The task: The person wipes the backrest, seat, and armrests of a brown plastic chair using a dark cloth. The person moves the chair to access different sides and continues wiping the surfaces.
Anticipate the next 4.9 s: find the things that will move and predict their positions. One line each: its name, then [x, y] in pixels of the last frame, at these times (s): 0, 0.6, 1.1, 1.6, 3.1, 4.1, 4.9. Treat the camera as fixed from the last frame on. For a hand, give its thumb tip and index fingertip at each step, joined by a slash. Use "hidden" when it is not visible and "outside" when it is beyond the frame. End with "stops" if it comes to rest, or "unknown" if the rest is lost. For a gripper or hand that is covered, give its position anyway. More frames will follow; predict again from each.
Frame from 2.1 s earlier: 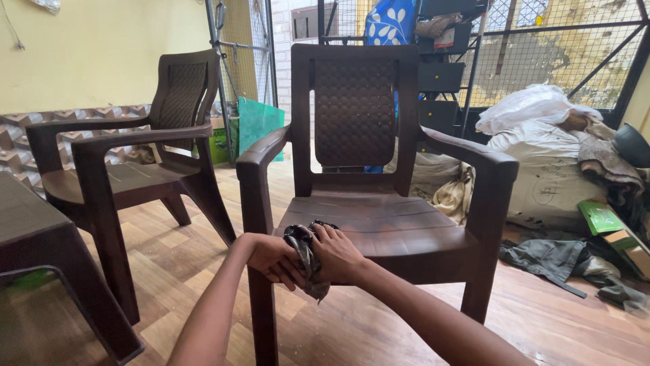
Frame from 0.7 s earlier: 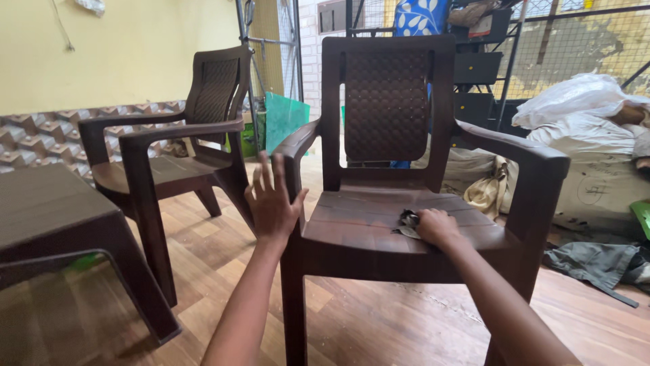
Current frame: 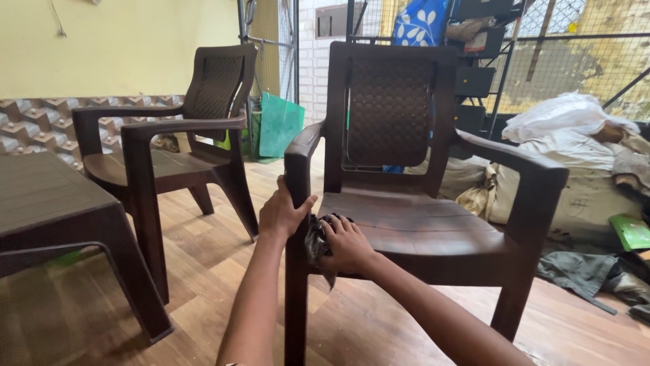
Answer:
dark cleaning cloth: [318, 245] [315, 248] [398, 264] [459, 260] [340, 261] [355, 220] [403, 248]
left hand: [317, 197]/[281, 177] [318, 199]/[283, 176] [314, 202]/[281, 178] [311, 195]/[281, 184] [312, 274]/[288, 272] [350, 211]/[355, 207] [314, 194]/[328, 180]
right hand: [320, 262]/[328, 219] [318, 265]/[323, 226] [412, 289]/[389, 236] [468, 288]/[457, 238] [352, 268]/[343, 218] [359, 226]/[352, 201] [413, 265]/[396, 238]

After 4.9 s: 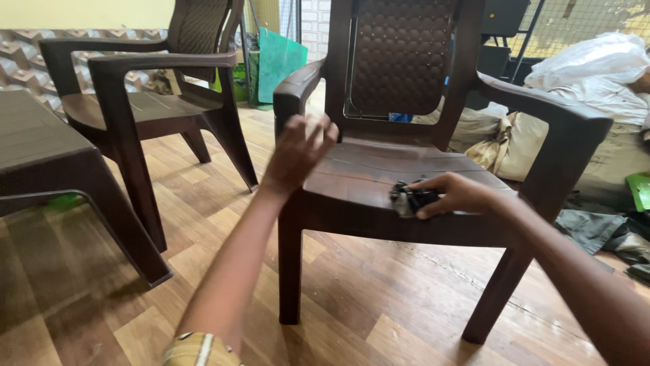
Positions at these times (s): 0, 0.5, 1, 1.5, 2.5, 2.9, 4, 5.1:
dark cleaning cloth: [412, 199] [406, 178] [322, 163] [358, 199] [343, 204] [378, 205] [323, 197] [353, 176]
left hand: [316, 136]/[331, 120] [321, 141]/[284, 117] [321, 134]/[279, 110] [322, 138]/[283, 114] [315, 147]/[281, 131] [313, 158]/[278, 137] [313, 157]/[278, 155] [268, 207]/[279, 189]
right hand: [422, 217]/[405, 188] [397, 240]/[388, 177] [297, 214]/[317, 167] [356, 231]/[356, 181] [341, 242]/[345, 177] [380, 230]/[381, 179] [343, 206]/[322, 179] [354, 181]/[358, 151]

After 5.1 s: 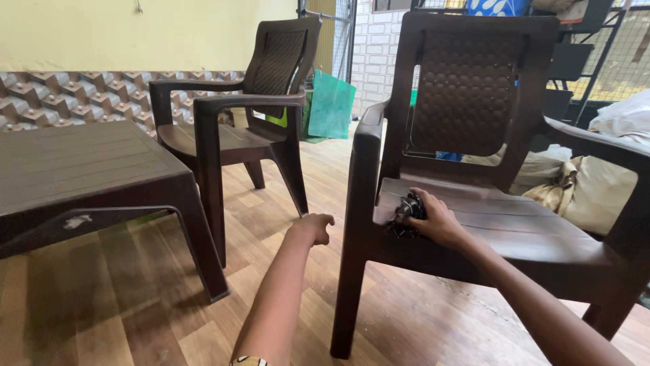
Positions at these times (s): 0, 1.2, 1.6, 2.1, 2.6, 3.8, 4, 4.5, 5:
dark cleaning cloth: [406, 215] [346, 165] [330, 257] [345, 278] [353, 228] [478, 263] [584, 285] [645, 196] [635, 186]
left hand: [320, 239]/[330, 222] [324, 192]/[344, 222] [324, 197]/[343, 224] [342, 208]/[347, 223] [340, 217]/[341, 237] [402, 237]/[389, 250] [429, 217]/[425, 224] [439, 211]/[430, 217] [473, 251]/[450, 238]
right hand: [408, 219]/[413, 190] [348, 183]/[344, 178] [353, 262]/[341, 260] [366, 279]/[362, 277] [362, 235]/[344, 221] [490, 262]/[488, 247] [593, 285]/[619, 275] outside outside

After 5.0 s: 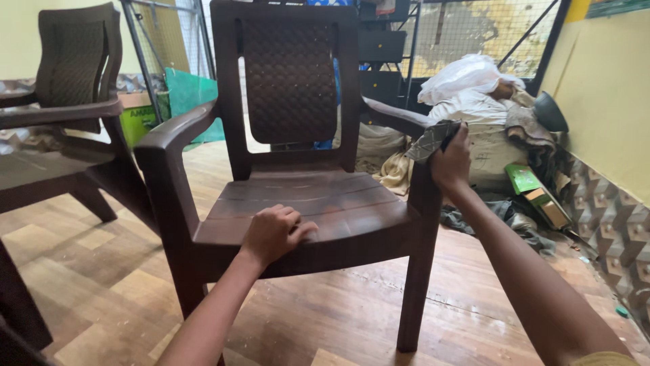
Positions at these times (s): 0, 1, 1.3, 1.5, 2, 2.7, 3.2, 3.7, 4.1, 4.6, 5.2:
dark cleaning cloth: [432, 141] [374, 188] [210, 224] [159, 224] [197, 192] [311, 127] [421, 123] [212, 159] [379, 123] [424, 111] [235, 159]
brown plastic armchair: [300, 188] [320, 179] [332, 191] [308, 196] [317, 195] [325, 173] [334, 173] stops
left hand: [315, 234]/[295, 226] [225, 224]/[227, 192] [195, 235]/[194, 216] [176, 230]/[180, 220] [125, 148]/[191, 167] [234, 143]/[248, 173] [230, 142]/[244, 170] [229, 152]/[238, 151] [272, 156]/[239, 136] [270, 153]/[239, 136] [225, 154]/[240, 157]
right hand: [445, 147]/[463, 131] [373, 184]/[367, 182] [221, 222]/[224, 225] [169, 229]/[177, 234] [215, 181]/[189, 161] [317, 125]/[314, 121] [428, 120]/[417, 114] [222, 151]/[232, 150] [381, 117]/[386, 118] [432, 109]/[441, 106] [248, 145]/[241, 136]

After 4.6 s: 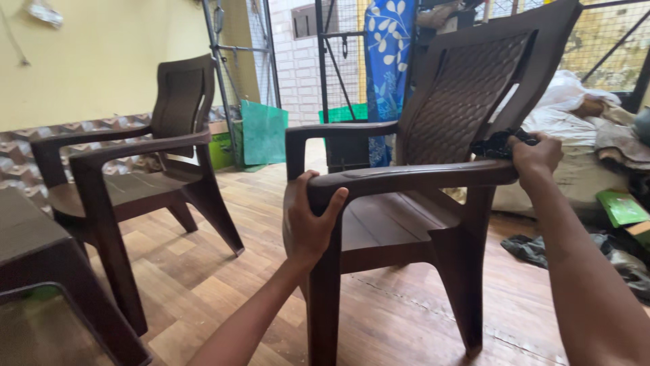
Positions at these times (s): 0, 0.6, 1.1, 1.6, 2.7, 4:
dark cleaning cloth: [502, 144] [313, 194] [301, 214] [308, 290] [320, 285] [353, 233]
left hand: [345, 190]/[317, 173] [302, 187]/[313, 189] [305, 220]/[311, 221] [290, 220]/[299, 231] [306, 206]/[321, 230] [327, 177]/[328, 185]
right hand: [511, 143]/[522, 139] [326, 182]/[320, 173] [290, 197]/[304, 196] [307, 280]/[311, 262] [324, 278]/[312, 265] [345, 209]/[329, 226]

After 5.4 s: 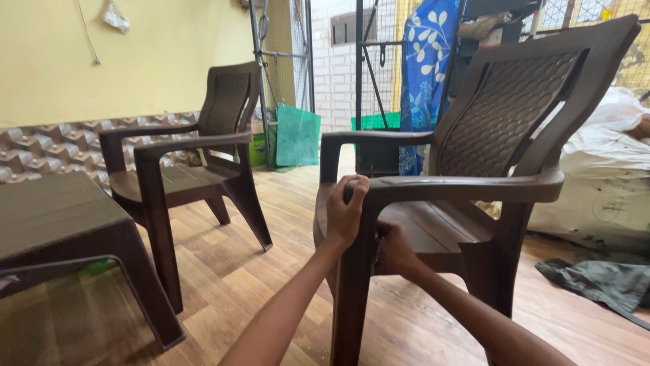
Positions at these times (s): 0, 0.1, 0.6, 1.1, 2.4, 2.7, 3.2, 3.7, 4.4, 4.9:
dark cleaning cloth: [380, 242] [386, 221] [377, 261] [380, 244] [417, 238] [402, 241] [390, 260] [384, 250] [390, 219] [409, 210]
left hand: [363, 182]/[364, 181] [363, 182]/[363, 182] [365, 181]/[365, 183] [365, 181]/[366, 183] [361, 195]/[363, 194] [362, 200]/[360, 212] [364, 201]/[358, 221] [364, 201]/[361, 216] [363, 200]/[360, 219] [371, 203]/[349, 170]
right hand: [371, 238]/[364, 227] [383, 210]/[375, 210] [366, 245]/[363, 240] [369, 233]/[366, 228] [425, 235]/[415, 226] [411, 251]/[407, 246] [380, 241]/[375, 232] [392, 230]/[372, 234] [398, 206]/[384, 203] [416, 206]/[410, 197]

